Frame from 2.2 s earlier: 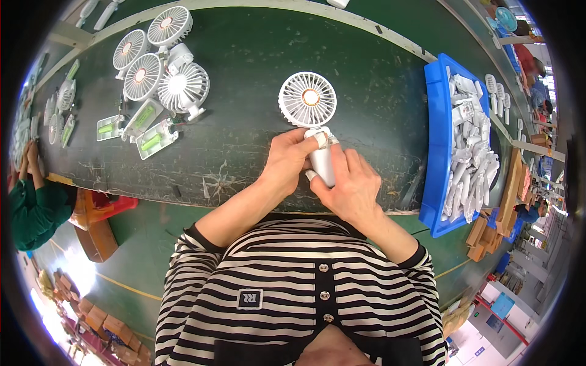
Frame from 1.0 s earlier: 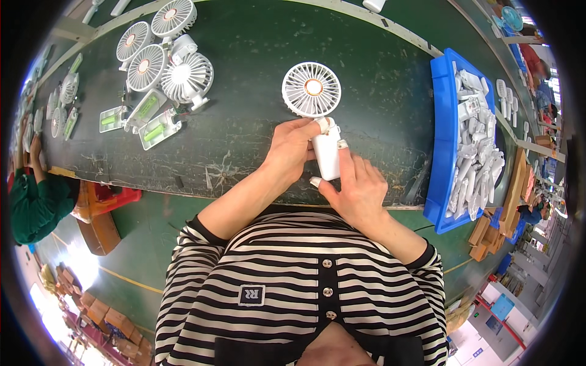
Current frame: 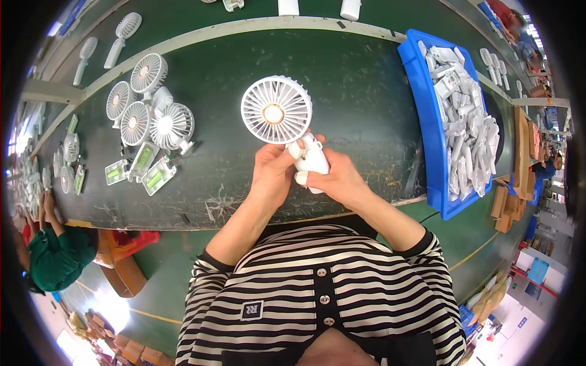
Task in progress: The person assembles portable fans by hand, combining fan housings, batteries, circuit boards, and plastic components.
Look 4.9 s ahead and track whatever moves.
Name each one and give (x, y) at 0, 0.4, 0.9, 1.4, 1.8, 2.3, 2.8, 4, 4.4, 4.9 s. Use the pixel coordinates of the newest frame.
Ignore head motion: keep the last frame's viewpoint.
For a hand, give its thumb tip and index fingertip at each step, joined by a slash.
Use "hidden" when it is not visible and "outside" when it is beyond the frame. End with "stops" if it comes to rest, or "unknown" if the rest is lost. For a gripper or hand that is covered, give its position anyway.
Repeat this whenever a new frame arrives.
white handheld fan: (287, 130) (292, 133) (291, 128) (236, 34) outside stops
white handheld fan with battery housing: (229, 4) (229, 4) (229, 4) (229, 4) (229, 4) outside (297, 78) (323, 138) (318, 120) (286, 114)
left hand: (301, 141)/(310, 132) (301, 140)/(310, 132) (303, 133)/(305, 118) (250, 47)/(250, 50) outside outside (264, 109)/(280, 101) (251, 164)/(245, 133) (265, 158)/(259, 143) (260, 123)/(269, 120)
right hand: (299, 175)/(302, 161) (297, 168)/(299, 158) (298, 157)/(293, 144) (304, 98)/(301, 95) (307, 96)/(308, 87) (330, 90)/(335, 73) (343, 77)/(345, 61) (305, 104)/(334, 62) (306, 103)/(344, 59) (293, 93)/(305, 51)

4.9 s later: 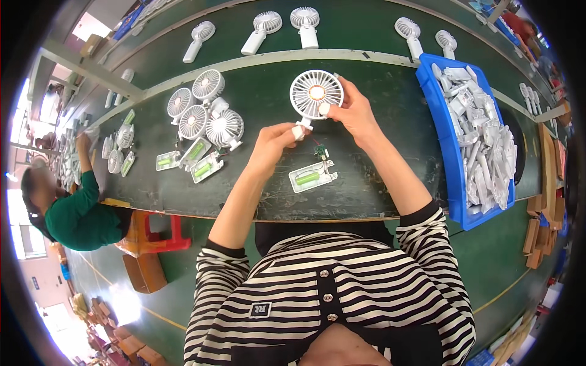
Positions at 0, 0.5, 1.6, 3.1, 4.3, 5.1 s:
white handheld fan with battery housing: (312, 110) (286, 112) (286, 118) (297, 125) (318, 104) (307, 111)
left hand: (297, 130)/(305, 130) (288, 120)/(296, 119) (290, 125)/(299, 128) (294, 135)/(302, 138) (296, 137)/(304, 128) (302, 134)/(310, 121)
right hand: (324, 107)/(334, 76) (298, 135)/(308, 119) (304, 135)/(305, 131) (310, 136)/(316, 135) (331, 92)/(313, 97) (312, 109)/(311, 107)

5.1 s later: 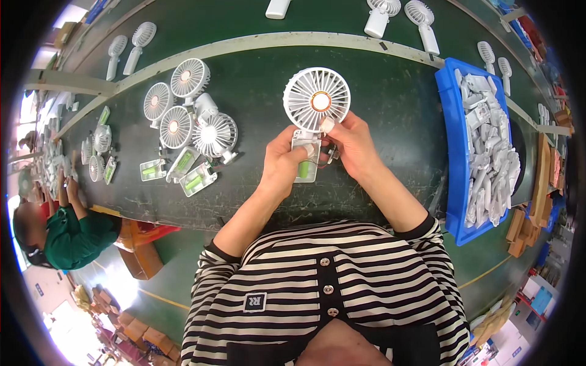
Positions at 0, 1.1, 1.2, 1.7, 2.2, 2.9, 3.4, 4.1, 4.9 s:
white handheld fan with battery housing: (314, 119) (303, 122) (306, 122) (304, 126) (304, 120) (307, 127) (308, 129) (311, 128) (313, 127)
left hand: (309, 149)/(318, 131) (298, 133)/(310, 136) (302, 139)/(313, 140) (297, 136)/(310, 137) (299, 130)/(312, 130) (295, 134)/(309, 128) (297, 135)/(311, 132) (313, 147)/(317, 144) (302, 141)/(316, 140)
right hand: (323, 121)/(320, 114) (316, 149)/(315, 137) (314, 150)/(314, 140) (319, 157)/(319, 152) (323, 157)/(324, 155) (327, 143)/(324, 136) (328, 145)/(325, 140) (325, 155)/(322, 145) (329, 152)/(329, 147)

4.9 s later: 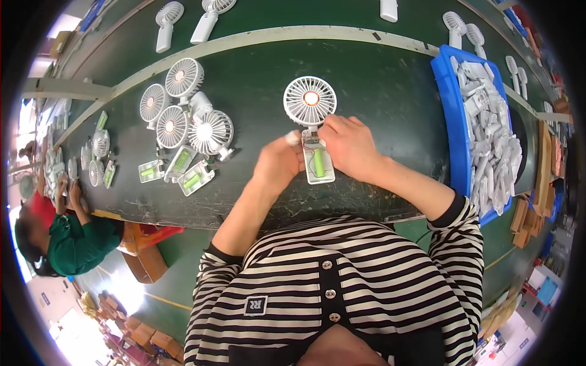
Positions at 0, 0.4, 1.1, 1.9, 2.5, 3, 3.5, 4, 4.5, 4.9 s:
white handheld fan with battery housing: (311, 121) (310, 126) (300, 119) (280, 115) (294, 120) (310, 126) (301, 117) (299, 120) (307, 129) (306, 125)
white plastic handle cover: hidden hidden hidden hidden (460, 66) (405, 99) (317, 156) (314, 148) (353, 150) (324, 158)
left hand: (300, 135)/(314, 134) (307, 149)/(314, 143) (305, 129)/(313, 127) (295, 137)/(298, 125) (299, 134)/(307, 130) (316, 139)/(321, 137) (307, 141)/(314, 134) (308, 143)/(315, 134) (313, 142)/(320, 139) (298, 132)/(317, 133)
right hand: (329, 146)/(328, 141) (326, 150)/(326, 144) (322, 150)/(323, 131) (297, 139)/(307, 111) (457, 78)/(458, 69) (472, 74)/(471, 69) (318, 155)/(308, 118) (315, 163)/(325, 131) (353, 165)/(365, 132) (329, 174)/(334, 144)

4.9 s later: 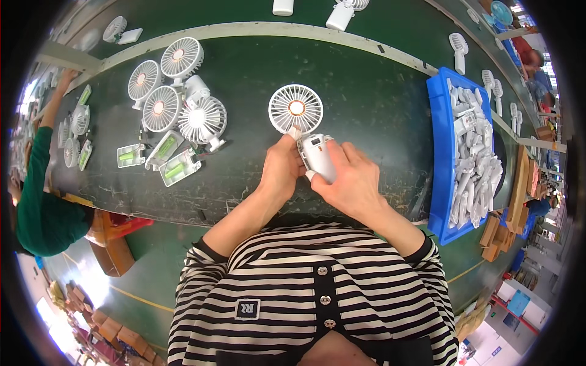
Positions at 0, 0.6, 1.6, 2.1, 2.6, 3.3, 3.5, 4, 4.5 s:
white handheld fan with battery housing: (301, 124) (301, 123) (295, 120) (285, 114) (286, 115) (290, 99) (291, 89) outside outside
white plastic handle cover: (318, 158) (313, 156) (315, 156) (306, 152) (308, 149) (308, 133) (309, 122) (339, 8) (356, 10)
white handheld fan with battery housing: (119, 31) (119, 31) (119, 31) (119, 31) (119, 31) (119, 31) (119, 31) (119, 31) (190, 2)
left hand: (294, 130)/(310, 133) (294, 126)/(310, 132) (306, 128)/(312, 128) (303, 126)/(314, 119) (307, 127)/(315, 119) (315, 118)/(317, 105) (314, 107)/(317, 95) (319, 112)/(319, 108) (319, 115)/(315, 118)
right hand: (321, 174)/(330, 145) (315, 169)/(323, 143) (314, 174)/(331, 143) (299, 158)/(301, 149) (301, 159)/(302, 149) (307, 141)/(302, 130) (309, 130)/(302, 119) (336, 13)/(348, 4) (214, 23)/(215, 11)

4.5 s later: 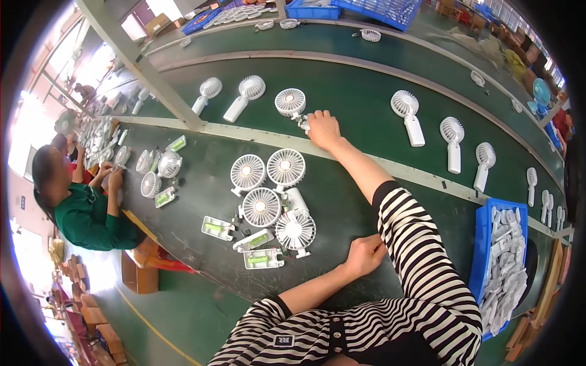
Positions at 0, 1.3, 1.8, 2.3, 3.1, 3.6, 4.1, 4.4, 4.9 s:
white handheld fan with battery housing: (296, 109) (428, 257) (431, 262) (407, 276) (410, 272) (391, 259) (398, 266) (397, 263) (396, 261)
left hand: (384, 242)/(381, 244) (377, 260)/(381, 261) (375, 269)/(383, 270) (373, 271)/(376, 257) (381, 262)/(380, 261) (364, 241)/(368, 247) (372, 257)/(375, 261) (363, 247)/(371, 249) (362, 247)/(372, 247)
right hand: (310, 132)/(312, 120) (410, 235)/(438, 216) (429, 229)/(426, 214) (412, 247)/(401, 235) (402, 238)/(399, 224) (386, 265)/(391, 253) (380, 264)/(384, 260) (379, 272)/(382, 269) (382, 270)/(382, 270)

